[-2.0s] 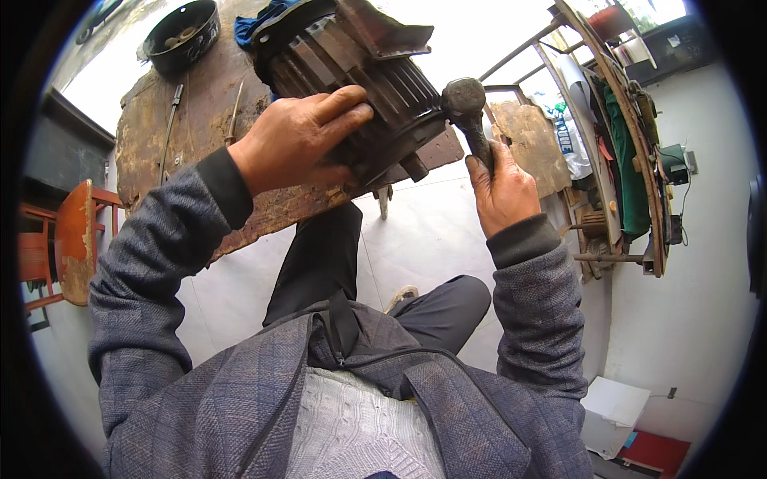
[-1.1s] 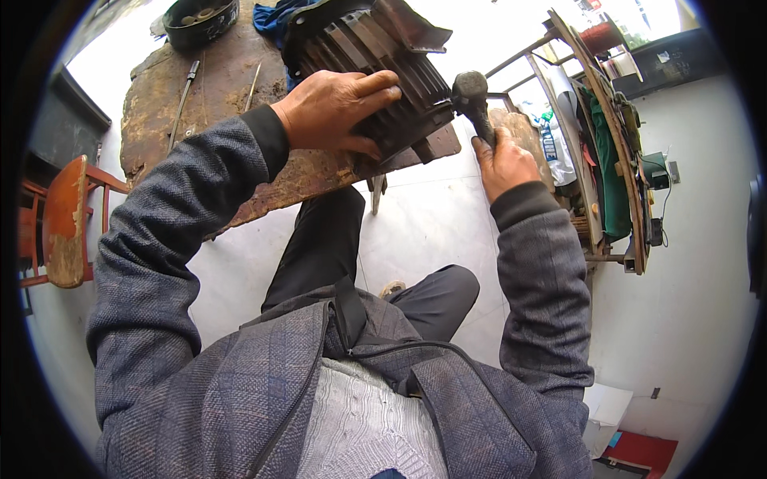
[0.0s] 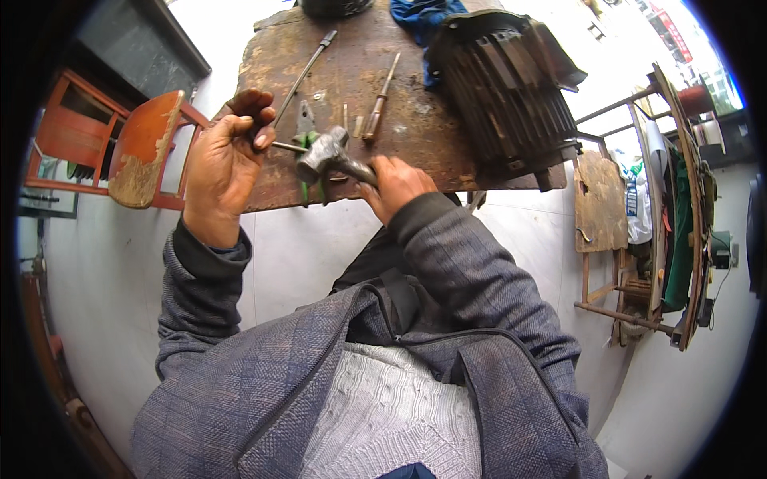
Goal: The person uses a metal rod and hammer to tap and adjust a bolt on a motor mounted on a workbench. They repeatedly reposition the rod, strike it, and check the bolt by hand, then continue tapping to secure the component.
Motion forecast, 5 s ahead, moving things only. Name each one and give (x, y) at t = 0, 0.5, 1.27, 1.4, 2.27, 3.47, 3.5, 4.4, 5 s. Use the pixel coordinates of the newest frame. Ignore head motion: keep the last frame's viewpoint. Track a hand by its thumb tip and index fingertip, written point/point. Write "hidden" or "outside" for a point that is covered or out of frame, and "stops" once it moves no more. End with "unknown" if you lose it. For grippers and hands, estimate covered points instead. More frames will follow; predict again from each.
metal-handled hammer: (348, 165) (399, 177) stops
small dark bolt: (358, 104) (305, 142) (511, 192) (528, 192) hidden (517, 180) stops
left hand: (244, 119)/(259, 95) (291, 124)/(304, 90) (435, 113)/(448, 101) (475, 122)/(480, 98) (469, 223)/(480, 174) (495, 138)/(513, 55) (494, 138)/(517, 57) (489, 141)/(522, 62) (489, 140)/(523, 63)
right hand: (364, 186)/(378, 173) (355, 158)/(355, 128) (511, 206)/(517, 195) (525, 202)/(532, 195) (512, 177)/(519, 174) (527, 170)/(516, 180) (527, 171)/(516, 180) (531, 172)/(509, 187) (529, 171)/(507, 186)

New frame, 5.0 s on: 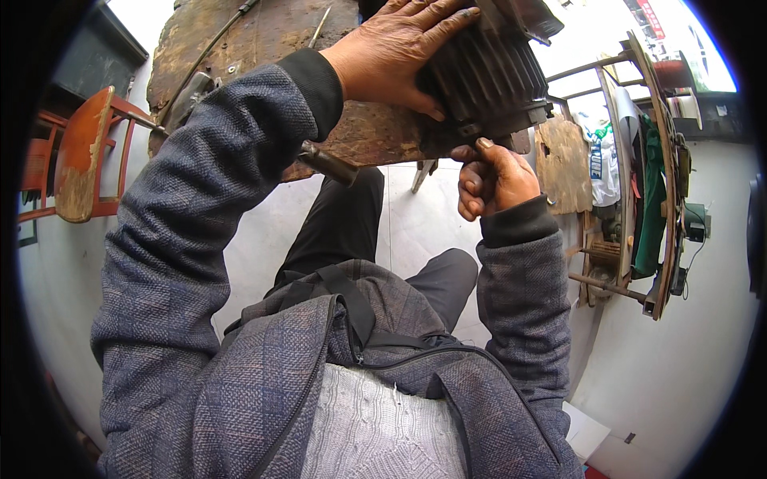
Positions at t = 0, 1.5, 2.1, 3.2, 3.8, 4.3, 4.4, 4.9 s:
small dark bolt: (473, 144) hidden (474, 144) (475, 144) (471, 142) (476, 157) (443, 173) (367, 139)
right hand: (487, 137)/(459, 156) (476, 145)/(457, 160) (488, 140)/(453, 157) (484, 137)/(465, 155) (481, 141)/(459, 157) (483, 160)/(470, 168) (458, 170)/(447, 180) (375, 137)/(377, 148)

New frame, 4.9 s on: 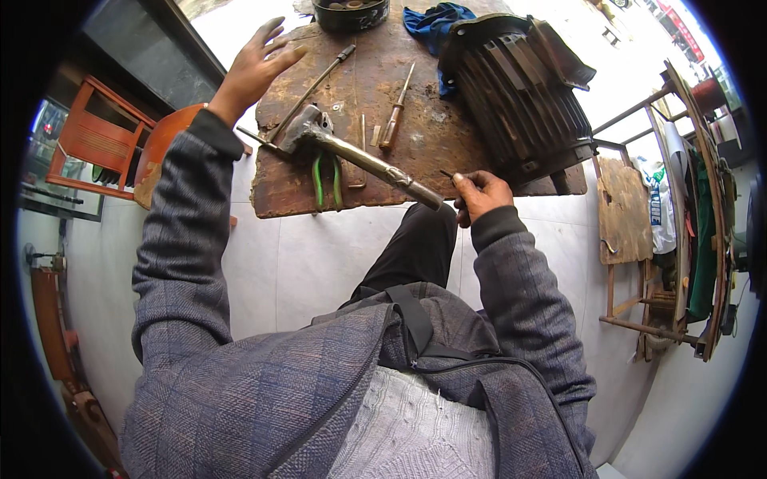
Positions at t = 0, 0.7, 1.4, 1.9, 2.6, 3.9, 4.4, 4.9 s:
small dark bolt: (449, 176) (438, 164) (438, 164) (438, 164) hidden hidden hidden hidden
thin metal rod: (363, 134) (360, 126) (357, 118) (341, 78) (536, 207) (537, 183) stops
left hand: (305, 53)/(286, 18) (365, 125)/(357, 114) (358, 124)/(342, 113) (350, 63)/(345, 71) (505, 150)/(499, 91) (521, 174)/(513, 98) (515, 170)/(511, 95) (511, 167)/(510, 95)
right hand: (455, 175)/(457, 186) (450, 182)/(460, 177) (447, 211)/(454, 201) (465, 216)/(476, 199) (540, 246)/(535, 230) (538, 193)/(523, 201) (535, 194)/(536, 194) (539, 200)/(541, 199)

